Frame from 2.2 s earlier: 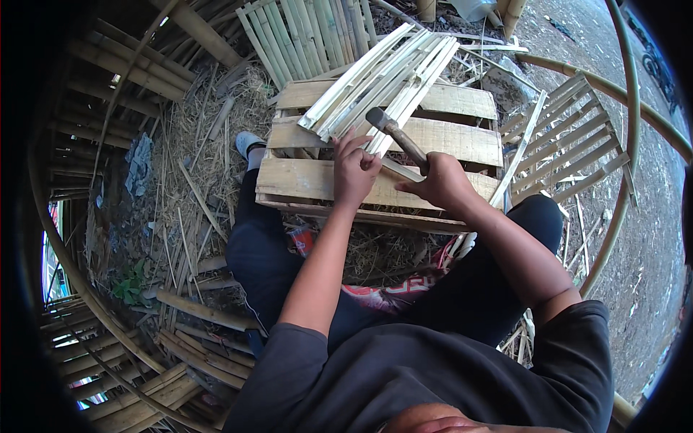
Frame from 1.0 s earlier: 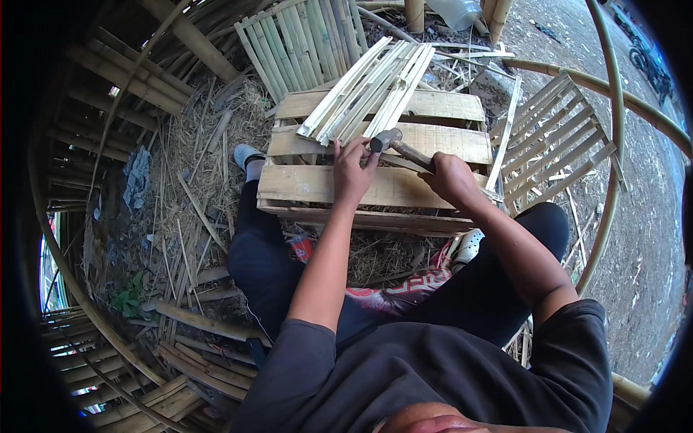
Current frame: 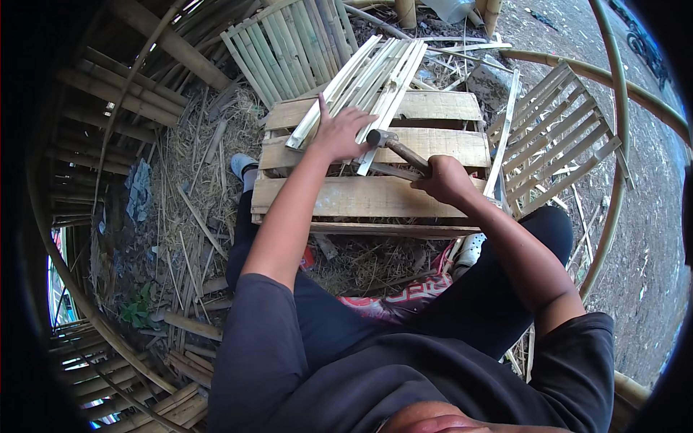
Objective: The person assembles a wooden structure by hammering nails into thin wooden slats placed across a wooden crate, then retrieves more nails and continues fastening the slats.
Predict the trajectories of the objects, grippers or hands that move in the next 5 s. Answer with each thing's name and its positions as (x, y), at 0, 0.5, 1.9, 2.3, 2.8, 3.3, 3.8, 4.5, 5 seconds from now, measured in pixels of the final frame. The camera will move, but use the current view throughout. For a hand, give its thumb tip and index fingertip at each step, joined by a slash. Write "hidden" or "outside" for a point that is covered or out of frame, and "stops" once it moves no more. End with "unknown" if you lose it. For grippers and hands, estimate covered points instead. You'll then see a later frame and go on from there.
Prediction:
hammer with wooden handle: (408, 155) (400, 149) (401, 151) (393, 155) (395, 154) (404, 155) (410, 151) (410, 153) (385, 148)
partly assembled pale bamboo slat panel: (363, 95) hidden (333, 159) stops
right hand: (414, 188)/(432, 181) (398, 164)/(427, 186) (404, 169)/(428, 178) (400, 171)/(423, 178) (400, 172)/(426, 178) (400, 171)/(428, 178) (405, 165)/(433, 172) (404, 167)/(432, 172) (386, 165)/(412, 165)

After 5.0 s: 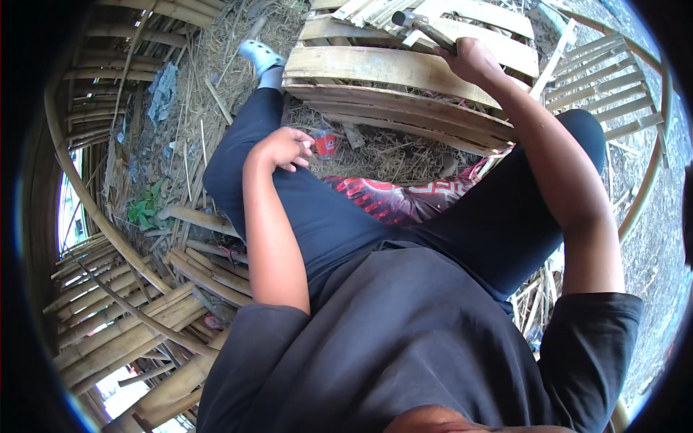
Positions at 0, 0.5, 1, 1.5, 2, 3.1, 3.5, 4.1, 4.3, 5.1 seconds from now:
hammer with wooden handle: (435, 36) (421, 35) (411, 60) (424, 29) (386, 63) (386, 77) stops
red and clear plastic cup: (325, 143) (325, 143) (331, 146) (332, 152) (326, 146) (312, 125) stops
left hand: (308, 141)/(312, 143) (304, 153)/(309, 152) (332, 155)/(313, 137) (330, 153)/(317, 143) (327, 149)/(318, 143) (328, 188)/(329, 184) (338, 166)/(340, 159) (349, 189)/(345, 189) (346, 192)/(345, 181) (335, 199)/(341, 189)
right hand: (434, 50)/(459, 60) (423, 48)/(452, 57) (413, 71)/(437, 74) (426, 39)/(447, 43) (391, 75)/(418, 73) (394, 87)/(412, 80) stops

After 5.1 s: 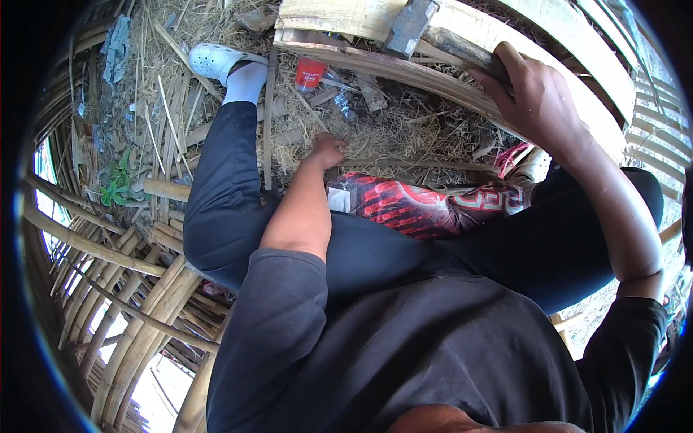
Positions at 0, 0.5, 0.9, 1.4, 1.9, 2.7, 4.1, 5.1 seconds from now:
hammer with wooden handle: (466, 52) (344, 58) (221, 169) (203, 193) (212, 190) (217, 176) (232, 167) (248, 156)
left hand: (337, 159)/(343, 145) (299, 138)/(319, 111) (201, 132)/(207, 125) (176, 152)/(187, 142) (189, 140)/(207, 130) (197, 126)/(217, 119) (218, 129)/(230, 129) (234, 106)/(245, 86)
right hand: (479, 78)/(508, 73) (364, 96)/(388, 78) (274, 123)/(267, 108) (374, 151)/(354, 145) (365, 153)/(365, 148) (366, 128)/(367, 126) (229, 96)/(229, 94) outside

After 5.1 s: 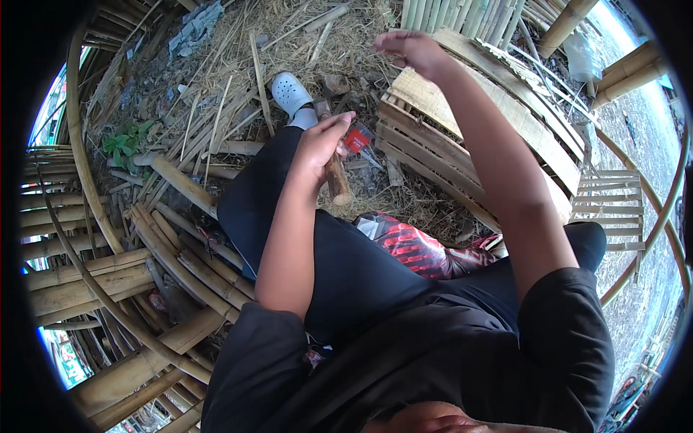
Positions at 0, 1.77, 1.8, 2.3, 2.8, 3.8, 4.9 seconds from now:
hammer with wooden handle: (330, 157) (374, 159) (376, 157) (369, 156) (365, 156) (467, 191) (554, 162)
partly assembled pale bamboo slat panel: (525, 74) (532, 55) (537, 52) (525, 53) (498, 98) (503, 104) (521, 105)
left hand: (352, 117)/(355, 113) (397, 134)/(396, 137) (399, 134)/(399, 136) (397, 128)/(395, 130) (391, 127)/(386, 128) (506, 173)/(493, 167) (565, 189)/(561, 182)
right hand: (383, 44)/(381, 42) (554, 85)/(554, 80) (559, 82)/(559, 78) (565, 123)/(561, 102) (520, 180)/(520, 151) (540, 176)/(545, 160) (572, 169)/(547, 176)

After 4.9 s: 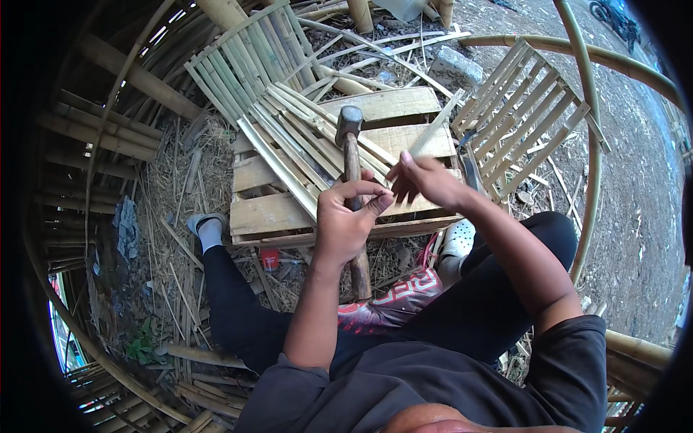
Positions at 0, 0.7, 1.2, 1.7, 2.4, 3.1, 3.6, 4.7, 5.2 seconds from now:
hammer with wooden handle: (353, 189) (458, 102) (533, 97) (516, 100) (489, 116) (432, 170) (433, 180) (431, 170) (434, 178)
left hand: (389, 198)/(382, 193) (402, 145)/(399, 139) (401, 163)/(399, 156) (398, 164)/(398, 157) (398, 168)/(399, 162) (395, 171)/(394, 164) stops
right hand: (399, 157)/(389, 183) (457, 130)/(466, 163) (516, 112)/(516, 115) (513, 112)/(510, 137) (483, 127)/(487, 152) (439, 189)/(455, 210) (436, 198)/(453, 212) (440, 198)/(458, 214) (441, 202)/(458, 215)

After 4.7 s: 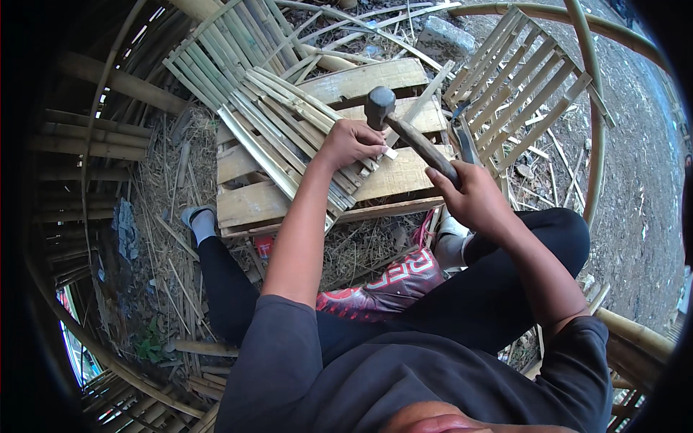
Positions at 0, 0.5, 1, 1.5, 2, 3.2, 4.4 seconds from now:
hammer with wooden handle: (420, 146) (423, 155) (423, 155) (412, 161) (422, 161) stops

